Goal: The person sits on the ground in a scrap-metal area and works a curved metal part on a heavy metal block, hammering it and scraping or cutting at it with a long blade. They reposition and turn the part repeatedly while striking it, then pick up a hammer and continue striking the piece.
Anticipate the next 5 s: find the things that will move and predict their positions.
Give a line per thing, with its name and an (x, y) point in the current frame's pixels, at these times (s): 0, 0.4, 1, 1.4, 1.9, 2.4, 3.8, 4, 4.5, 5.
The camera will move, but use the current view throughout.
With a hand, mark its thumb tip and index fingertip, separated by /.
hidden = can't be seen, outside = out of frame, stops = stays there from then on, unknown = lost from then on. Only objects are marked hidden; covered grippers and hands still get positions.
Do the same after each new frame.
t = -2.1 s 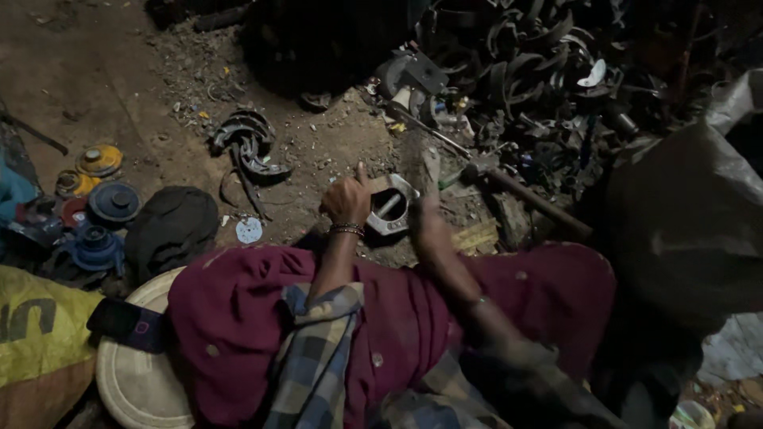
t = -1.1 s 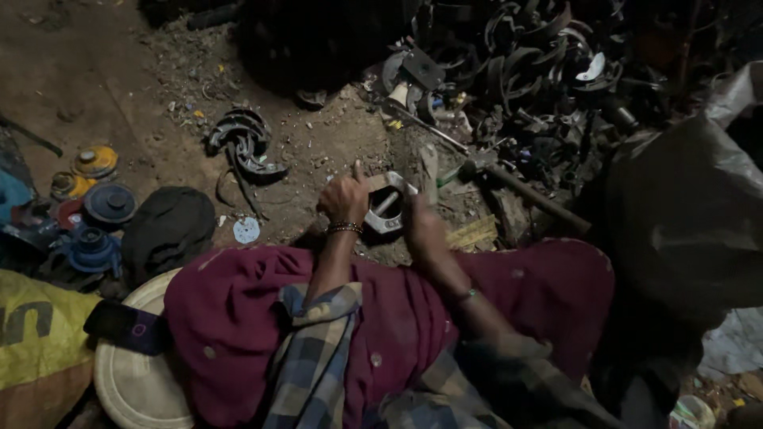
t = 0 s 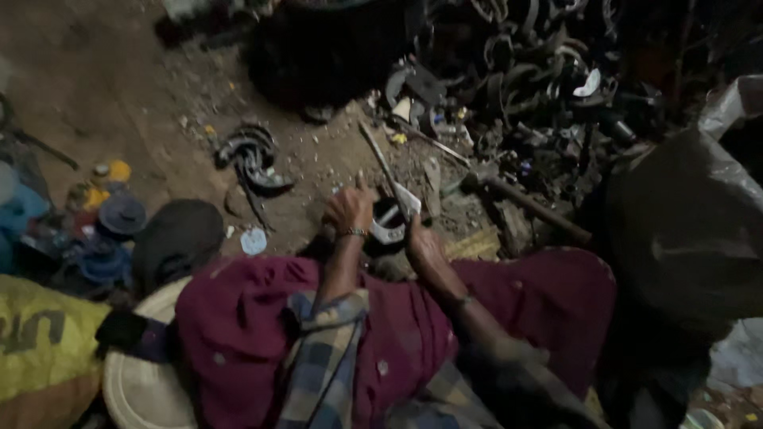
long curved blade: (387, 174) (410, 183) (389, 173) (419, 164) (434, 162) (460, 164) (472, 157) (384, 180) stops
right hand: (408, 218)/(413, 211) (414, 220)/(421, 204) (406, 226)/(414, 218) (418, 212)/(424, 203) (417, 221)/(423, 205) (426, 205)/(417, 216) (424, 208)/(433, 200) (412, 221)/(416, 211) (411, 219)/(413, 218) (410, 227)/(413, 208)

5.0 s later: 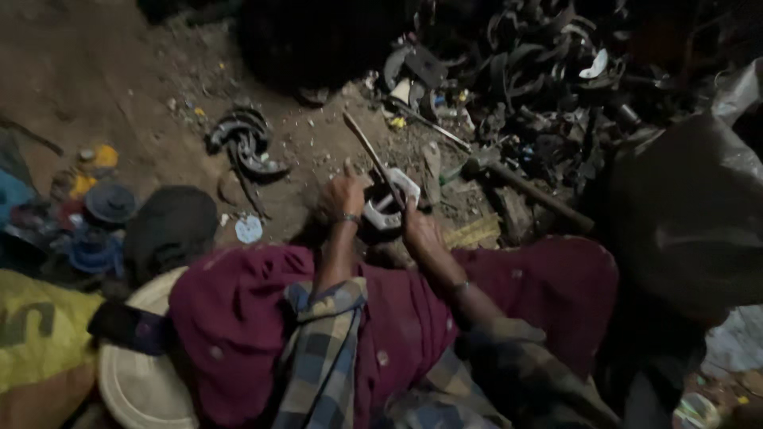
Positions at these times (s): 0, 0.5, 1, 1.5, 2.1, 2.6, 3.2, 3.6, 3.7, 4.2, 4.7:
long curved blade: (381, 168) (386, 162) (392, 165) (383, 165) (381, 168) (385, 162) (385, 153) (409, 154) (433, 146) (434, 124) (433, 158)
right hand: (409, 215)/(412, 195) (411, 207)/(414, 205) (411, 201)/(413, 209) (415, 208)/(419, 199) (413, 209)/(417, 198) (413, 203)/(417, 202) (410, 208)/(416, 199) (417, 198)/(421, 188) (417, 196)/(425, 187) (418, 194)/(428, 175) (434, 198)/(441, 194)

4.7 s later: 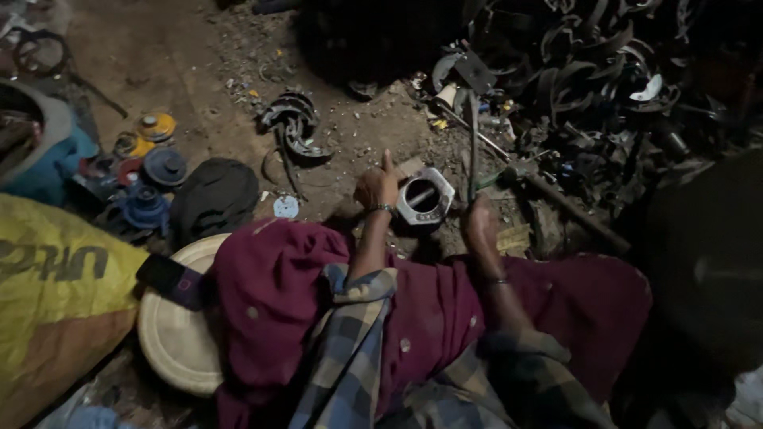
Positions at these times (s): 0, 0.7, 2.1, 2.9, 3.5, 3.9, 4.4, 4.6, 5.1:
long curved blade: (473, 161) (460, 181) hidden hidden hidden (458, 196) stops
curved metal brake shoe: (404, 170) hidden hidden hidden hidden hidden (283, 145) stops
left hand: (386, 145)/(384, 181) (379, 130)/(338, 109) (356, 232)/(342, 209) (371, 224)/(359, 203) (396, 192)/(385, 172) (451, 144)/(449, 122) (443, 174)/(438, 152) (442, 179)/(439, 156) (447, 192)/(443, 170)
right hand: (467, 202)/(474, 198) (462, 210)/(477, 198) (406, 204)/(414, 195) (418, 202)/(426, 198) (438, 178)/(442, 178) (566, 112)/(560, 115) (606, 142)/(616, 140) (560, 144)/(569, 136) (465, 139)/(471, 117)

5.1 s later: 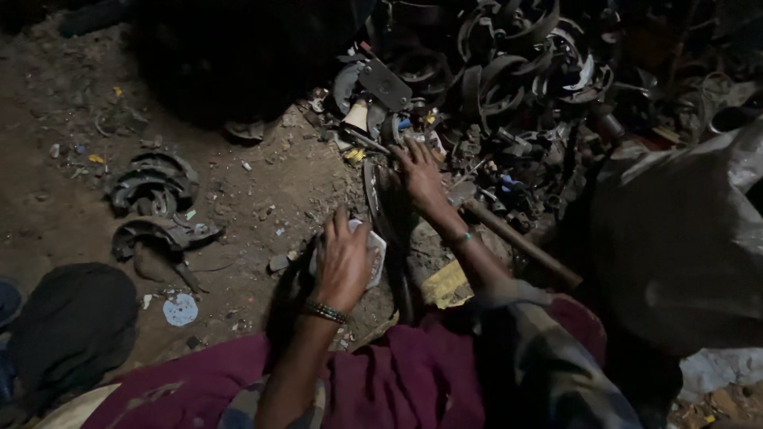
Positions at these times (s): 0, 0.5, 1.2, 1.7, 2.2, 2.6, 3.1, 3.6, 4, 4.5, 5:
hammer with wooden handle: (510, 237) (510, 237) (510, 237) (510, 237) (510, 237) (510, 237) (507, 232) (503, 238) (501, 233) (452, 198) (406, 222)
dark curved metal brake shoe: hidden hidden hidden (445, 105) (387, 178) (372, 231) (348, 235) (343, 238) (348, 238) (348, 235) (337, 224)
left hand: (376, 252)/(366, 226) (379, 257)/(370, 234) (383, 260)/(373, 239) (378, 260)/(368, 242) (360, 215)/(333, 178) (374, 248)/(359, 224) (352, 258)/(352, 245) (355, 263)/(348, 258) (369, 267)/(357, 260) (350, 249)/(349, 249) (330, 236)/(329, 234)
right hand: (388, 169)/(391, 141) (399, 147)/(402, 127) (401, 149)/(409, 126) (467, 106)/(453, 110) (415, 165)/(404, 180) (451, 223)/(448, 205) (513, 208)/(525, 196) (479, 226)/(493, 214) (484, 210)/(495, 210) (440, 218)/(442, 203) (397, 237)/(403, 222)

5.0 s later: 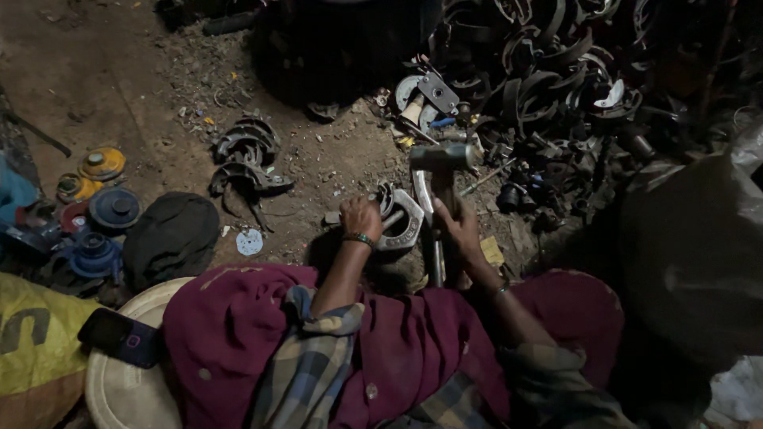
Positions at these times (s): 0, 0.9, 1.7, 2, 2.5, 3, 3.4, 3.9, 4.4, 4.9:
hammer with wooden handle: (445, 185) (456, 223) (480, 228) (438, 205) (474, 232) (450, 232) (425, 204) (448, 189) (405, 202) (431, 193)
left hand: (376, 206)/(374, 206) (376, 207)/(378, 211) (375, 214)/(373, 210) (375, 211)/(373, 207) (374, 209)/(374, 207) (373, 215)/(371, 211) (374, 211)/(373, 207) (375, 214)/(370, 205) (364, 201)/(365, 205) (366, 197)/(365, 192)
right hand: (436, 201)/(441, 194) (428, 202)/(427, 205) (427, 206)/(440, 219) (409, 212)/(419, 222) (427, 215)/(434, 214) (420, 217)/(427, 209) (406, 212)/(410, 203) (434, 210)/(445, 192) (405, 223)/(418, 207) (421, 215)/(433, 194)

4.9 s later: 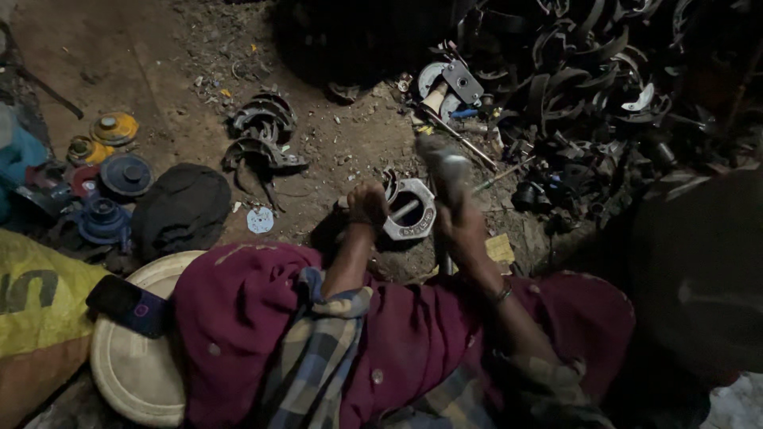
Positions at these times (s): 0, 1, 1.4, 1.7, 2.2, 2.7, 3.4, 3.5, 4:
hammer with wooden handle: (449, 185) (491, 162) (445, 181) (476, 163) (489, 153) (460, 165) (453, 172) (451, 178) (416, 197)
right hand: (437, 207)/(451, 186) (465, 192)/(466, 185) (436, 198)/(449, 186) (451, 194)/(458, 186) (463, 190)/(473, 172) (452, 196)/(464, 186) (440, 202)/(452, 178) (438, 206)/(451, 184) (412, 219)/(430, 210)

